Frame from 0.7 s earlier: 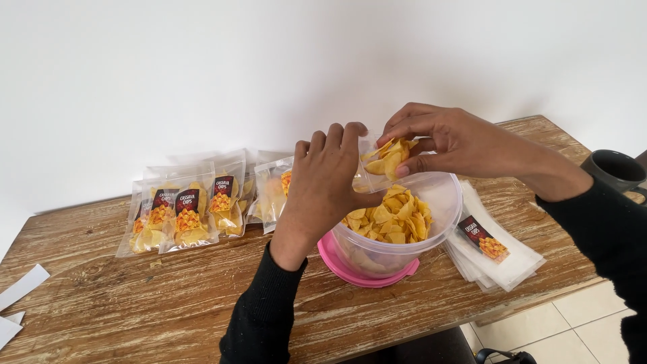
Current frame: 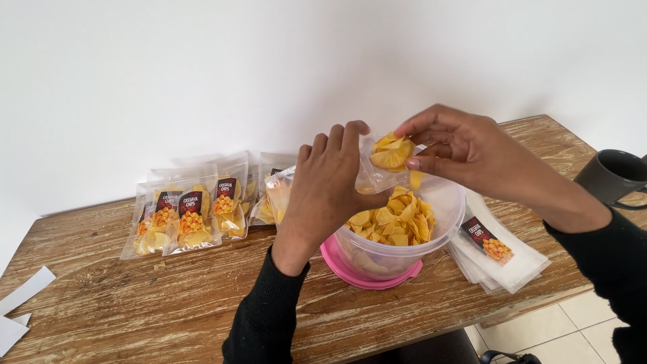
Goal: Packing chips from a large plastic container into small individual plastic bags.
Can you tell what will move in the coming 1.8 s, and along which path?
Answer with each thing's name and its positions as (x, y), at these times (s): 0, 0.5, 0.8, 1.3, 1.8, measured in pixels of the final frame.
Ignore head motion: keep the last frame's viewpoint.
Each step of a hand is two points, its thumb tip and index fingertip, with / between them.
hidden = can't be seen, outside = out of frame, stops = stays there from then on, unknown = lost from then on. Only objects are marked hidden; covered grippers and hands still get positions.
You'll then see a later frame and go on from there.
small clear plastic bag: (372, 170) (379, 176) (370, 171) (350, 167) (357, 174)
handful of yellow chips: (391, 153) (395, 175) (370, 178) hidden hidden
left hand: (389, 196)/(367, 137) (405, 208)/(382, 151) (400, 204)/(378, 146) (382, 194)/(349, 146) (388, 200)/(350, 155)
right hand: (412, 168)/(396, 141) (416, 164)/(393, 155) (414, 173)/(392, 155) (415, 247)/(365, 213) (406, 241)/(386, 212)

